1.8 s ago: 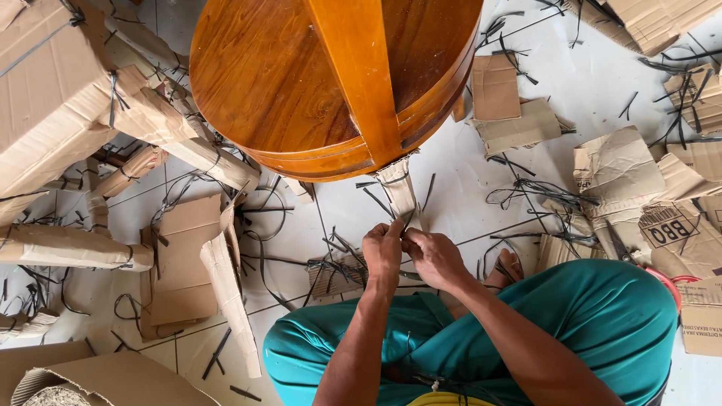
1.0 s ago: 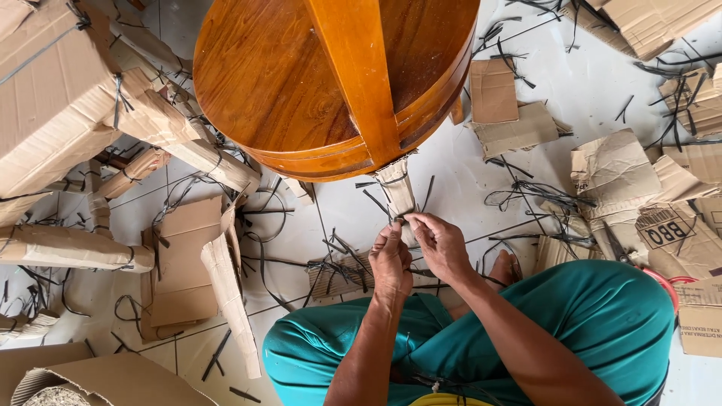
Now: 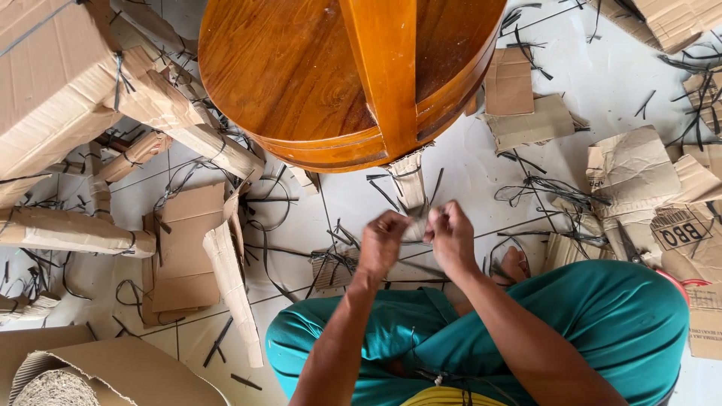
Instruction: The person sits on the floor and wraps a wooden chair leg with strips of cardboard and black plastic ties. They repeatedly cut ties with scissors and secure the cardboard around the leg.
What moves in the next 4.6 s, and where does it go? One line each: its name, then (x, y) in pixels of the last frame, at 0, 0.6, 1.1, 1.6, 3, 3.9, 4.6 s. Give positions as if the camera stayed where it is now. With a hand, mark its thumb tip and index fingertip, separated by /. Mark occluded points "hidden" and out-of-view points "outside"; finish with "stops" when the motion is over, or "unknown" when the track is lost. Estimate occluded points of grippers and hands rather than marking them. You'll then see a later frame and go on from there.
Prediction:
left hand: (409, 214)/(408, 224) (404, 210)/(406, 215) (406, 208)/(408, 213) (404, 209)/(407, 213) (397, 228)/(403, 232) (394, 226)/(385, 221) (381, 220)/(383, 224)
right hand: (435, 209)/(432, 215) (421, 220)/(423, 230) (432, 203)/(427, 208) (426, 205)/(422, 208) (420, 230)/(413, 228) (399, 226)/(395, 218) (444, 199)/(439, 205)

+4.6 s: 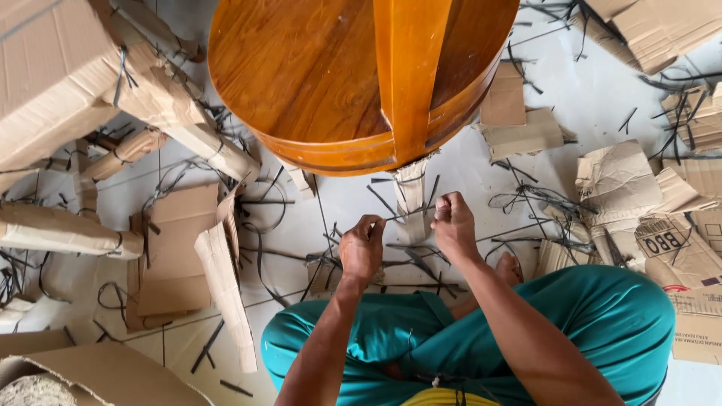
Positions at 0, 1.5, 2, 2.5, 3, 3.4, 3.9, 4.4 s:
red-handled scissors: (651, 287) (651, 287) outside (460, 260) (436, 254) (675, 235) (678, 366) (679, 366)
left hand: (380, 223)/(382, 228) (401, 222)/(406, 228) (394, 235)/(402, 236) (397, 234)/(405, 237) (401, 255)/(404, 260) (428, 234)/(394, 223) (426, 220)/(403, 224) (420, 214)/(411, 214)
right hand: (442, 203)/(436, 209) (631, 327)/(654, 293) outside/(720, 317) (464, 280)/(452, 261) (435, 264)/(432, 251) (650, 244)/(667, 248) (669, 333)/(693, 330) (414, 226)/(426, 201)

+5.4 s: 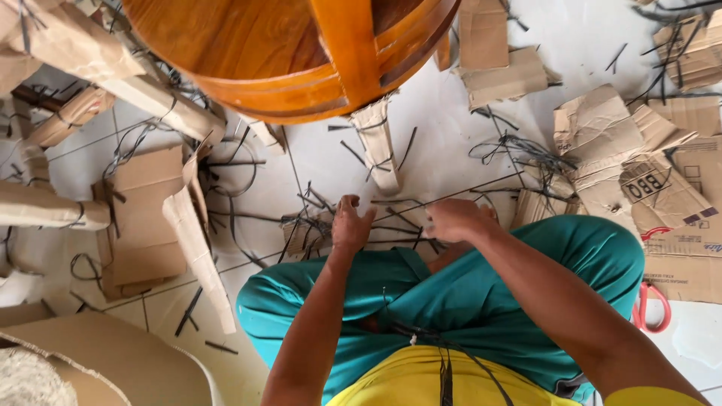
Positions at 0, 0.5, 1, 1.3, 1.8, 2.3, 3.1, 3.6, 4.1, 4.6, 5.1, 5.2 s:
long black plastic tie: (513, 151) (513, 151) (499, 155) (480, 169) (504, 177) (404, 217) (394, 176) (390, 200) (404, 206) (396, 206) stops
left hand: (377, 212)/(360, 201) (389, 252)/(380, 245) (403, 227)/(400, 210) (464, 193)/(470, 205) (309, 218)/(316, 229) (375, 210)/(384, 220) (373, 180)/(371, 158) (368, 202)/(372, 210) (392, 208)/(394, 221) (396, 212)/(397, 215) (385, 202)/(386, 215) (387, 206)/(387, 218)
right hand: (430, 229)/(431, 222) (493, 194)/(472, 188) (479, 162)/(479, 156) (500, 159)/(496, 154) (708, 139)/(700, 144) (437, 229)/(433, 239) (394, 161)/(386, 169) (410, 185)/(408, 186) (400, 239)/(399, 234) (400, 202)/(398, 203) (401, 221)/(394, 217) (402, 218)/(396, 214)

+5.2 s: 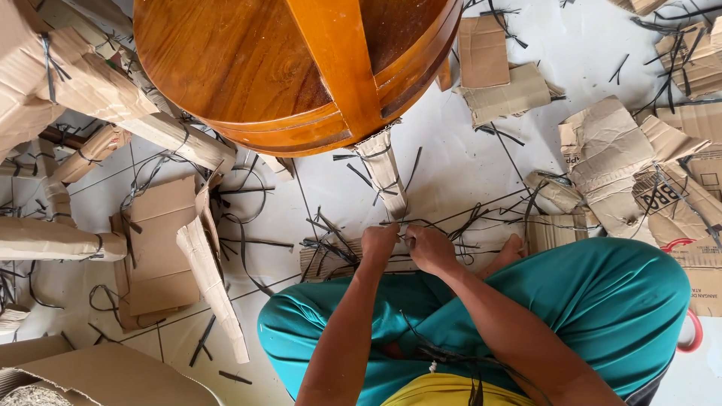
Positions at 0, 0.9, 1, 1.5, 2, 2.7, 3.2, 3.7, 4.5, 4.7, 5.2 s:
long black plastic tie: (403, 228) (403, 233) (402, 233) (397, 219) (397, 219) (395, 212) (389, 221) (394, 227) (396, 221) (395, 219) (399, 226)
left hand: (397, 227)/(397, 239) (391, 227)/(396, 228) (391, 227)/(398, 228) (391, 223)/(390, 228) (399, 220)/(398, 228) (375, 215)/(363, 232) (373, 205)/(362, 218) (378, 229)/(380, 239) (395, 226)/(400, 225) (398, 230)/(405, 227) (389, 225)/(400, 224)
right hand: (412, 239)/(406, 234) (408, 229)/(404, 234) (404, 232)/(400, 235) (406, 212)/(401, 208) (401, 210)/(401, 213) (417, 212)/(416, 211) (410, 223)/(416, 231) (415, 224)/(414, 229) (402, 213)/(394, 199) (405, 206)/(395, 197) (410, 237)/(405, 231)

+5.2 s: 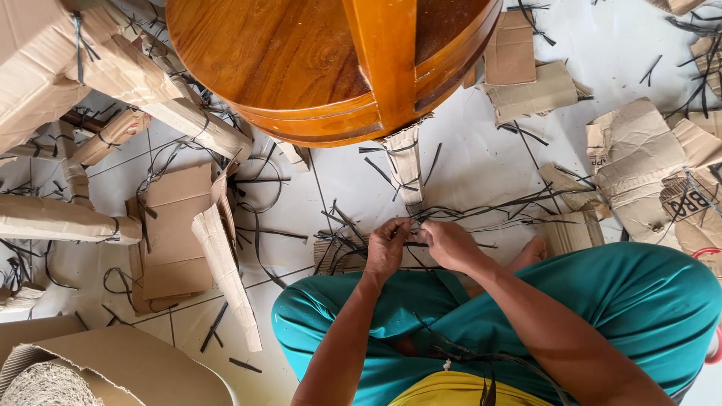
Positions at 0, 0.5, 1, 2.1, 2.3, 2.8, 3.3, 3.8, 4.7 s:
long black plastic tie: (415, 222) (412, 216) (408, 218) (399, 220) (399, 221) (410, 218) (408, 220) (413, 204) (414, 214)
left hand: (405, 221)/(416, 220) (404, 215)/(419, 227) (402, 217)/(411, 234) (411, 215)/(410, 209) (408, 213)/(413, 226) (400, 212)/(414, 211) (375, 209)/(389, 211) (363, 192)/(371, 203) (384, 214)/(395, 229)
right hand: (426, 234)/(420, 228) (424, 204)/(420, 209) (414, 215)/(402, 209) (397, 217)/(400, 219) (397, 222)/(401, 223) (397, 227)/(402, 226) (430, 220)/(423, 225) (475, 189)/(467, 196) outside

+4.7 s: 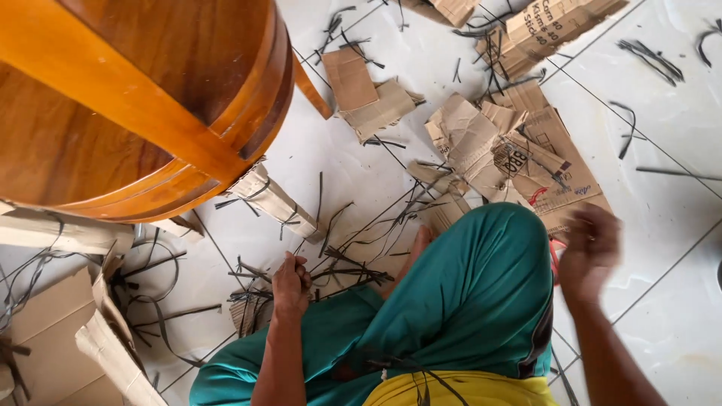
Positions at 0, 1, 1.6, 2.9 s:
red-handled scissors: (555, 259) (603, 297) (375, 252) (427, 179)
long black plastic tie: (310, 242) (309, 252) (306, 248) (359, 233)
left hand: (288, 253)/(303, 263) (306, 266)/(316, 276) (311, 270)/(320, 277) (191, 109)/(59, 97)
right hand: (566, 230)/(571, 215) (591, 291)/(589, 302) (364, 271)/(366, 245) (437, 184)/(433, 176)

